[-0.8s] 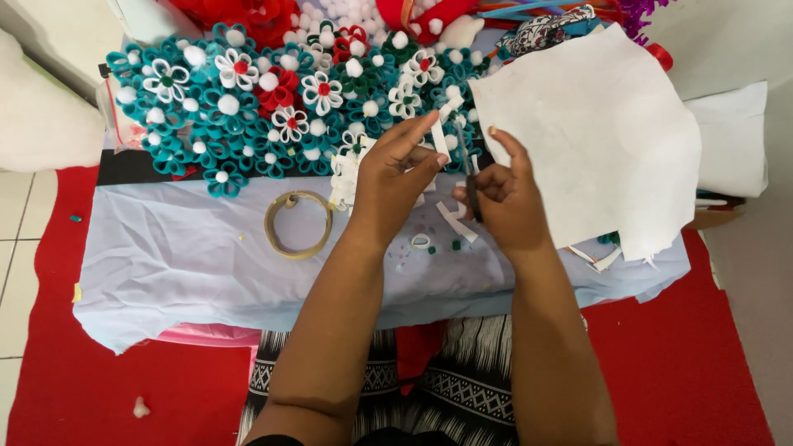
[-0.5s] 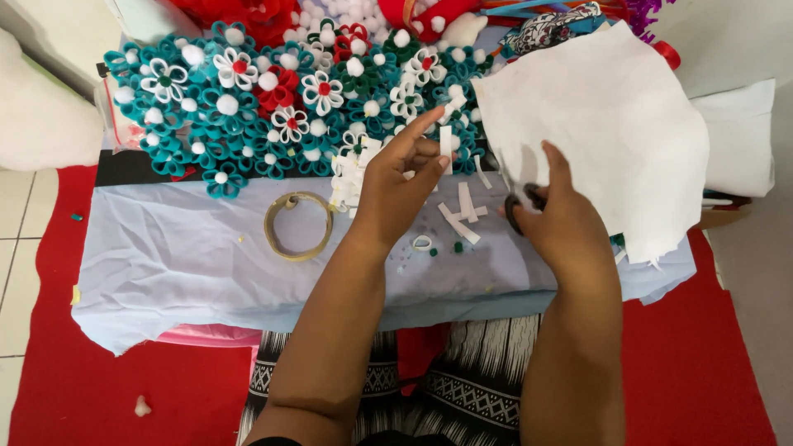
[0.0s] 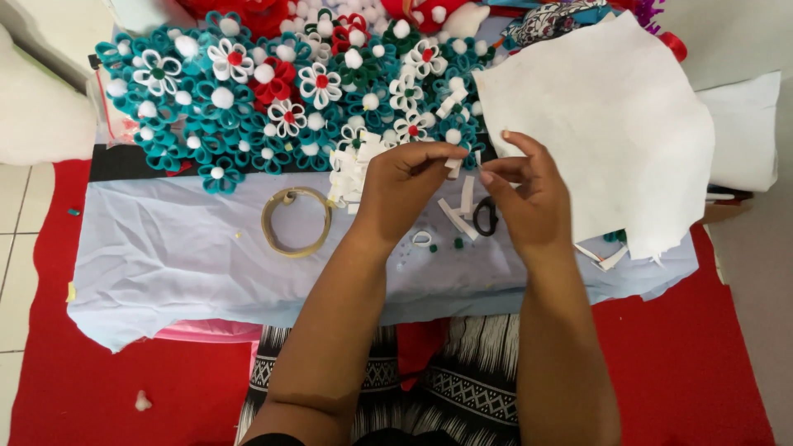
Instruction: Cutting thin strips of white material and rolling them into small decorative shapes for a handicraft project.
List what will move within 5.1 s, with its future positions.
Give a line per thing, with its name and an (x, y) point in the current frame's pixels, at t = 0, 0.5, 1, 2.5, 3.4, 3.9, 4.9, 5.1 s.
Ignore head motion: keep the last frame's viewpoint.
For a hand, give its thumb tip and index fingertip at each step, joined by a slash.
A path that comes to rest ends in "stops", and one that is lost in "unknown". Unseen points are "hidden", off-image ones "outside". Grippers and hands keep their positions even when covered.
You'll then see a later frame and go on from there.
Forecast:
thin white felt strip: (454, 165) (467, 174) (467, 172) (473, 173) (470, 179) (449, 162) (456, 163) (456, 161)
tiny piece of yellowish tape: (506, 134) (497, 132) (508, 131) (523, 138) (523, 129) (466, 168) hidden hidden
left hand: (441, 165)/(460, 153) (454, 166)/(476, 155) (452, 165)/(477, 151) (472, 181)/(473, 163) (473, 188)/(477, 147) (445, 159)/(438, 120) (456, 165)/(451, 129) (455, 164)/(452, 130)
right hand: (482, 177)/(501, 136) (475, 173)/(494, 134) (476, 173)/(505, 133) (481, 174)/(520, 138) (482, 174)/(521, 129) (473, 171)/(467, 171) (467, 170)/(459, 179) (468, 170)/(463, 170)

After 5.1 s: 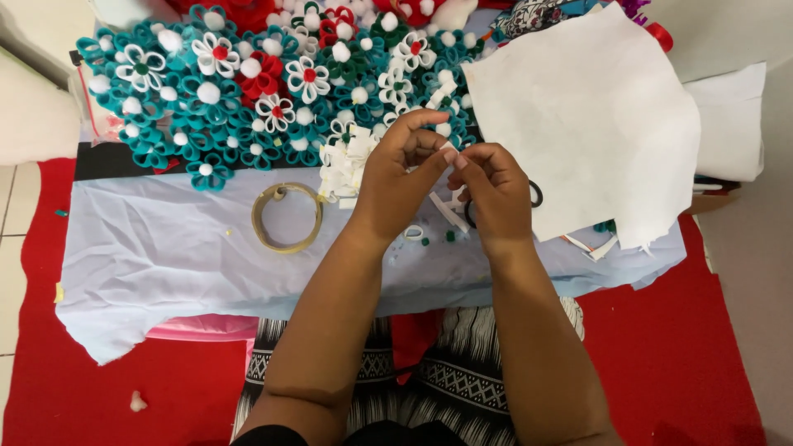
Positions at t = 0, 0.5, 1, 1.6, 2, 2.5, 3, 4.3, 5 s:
thin white felt strip: (451, 151) (452, 147) (461, 152) (463, 155) (468, 152) (471, 150) (476, 151) (479, 141) (483, 144)
left hand: (450, 153)/(446, 119) (453, 151)/(450, 126) (461, 156)/(463, 144) (458, 151)/(462, 153) (464, 150)/(466, 150) (468, 148)/(473, 138) (474, 151)/(477, 139) (477, 139)/(483, 134) (479, 149)/(486, 137)
right hand: (463, 160)/(458, 160) (464, 159)/(462, 153) (470, 157)/(465, 160) (470, 159)/(469, 157) (473, 160)/(473, 152) (472, 158)/(466, 153) (487, 157)/(474, 156) (481, 150)/(475, 145) (491, 147)/(480, 147)

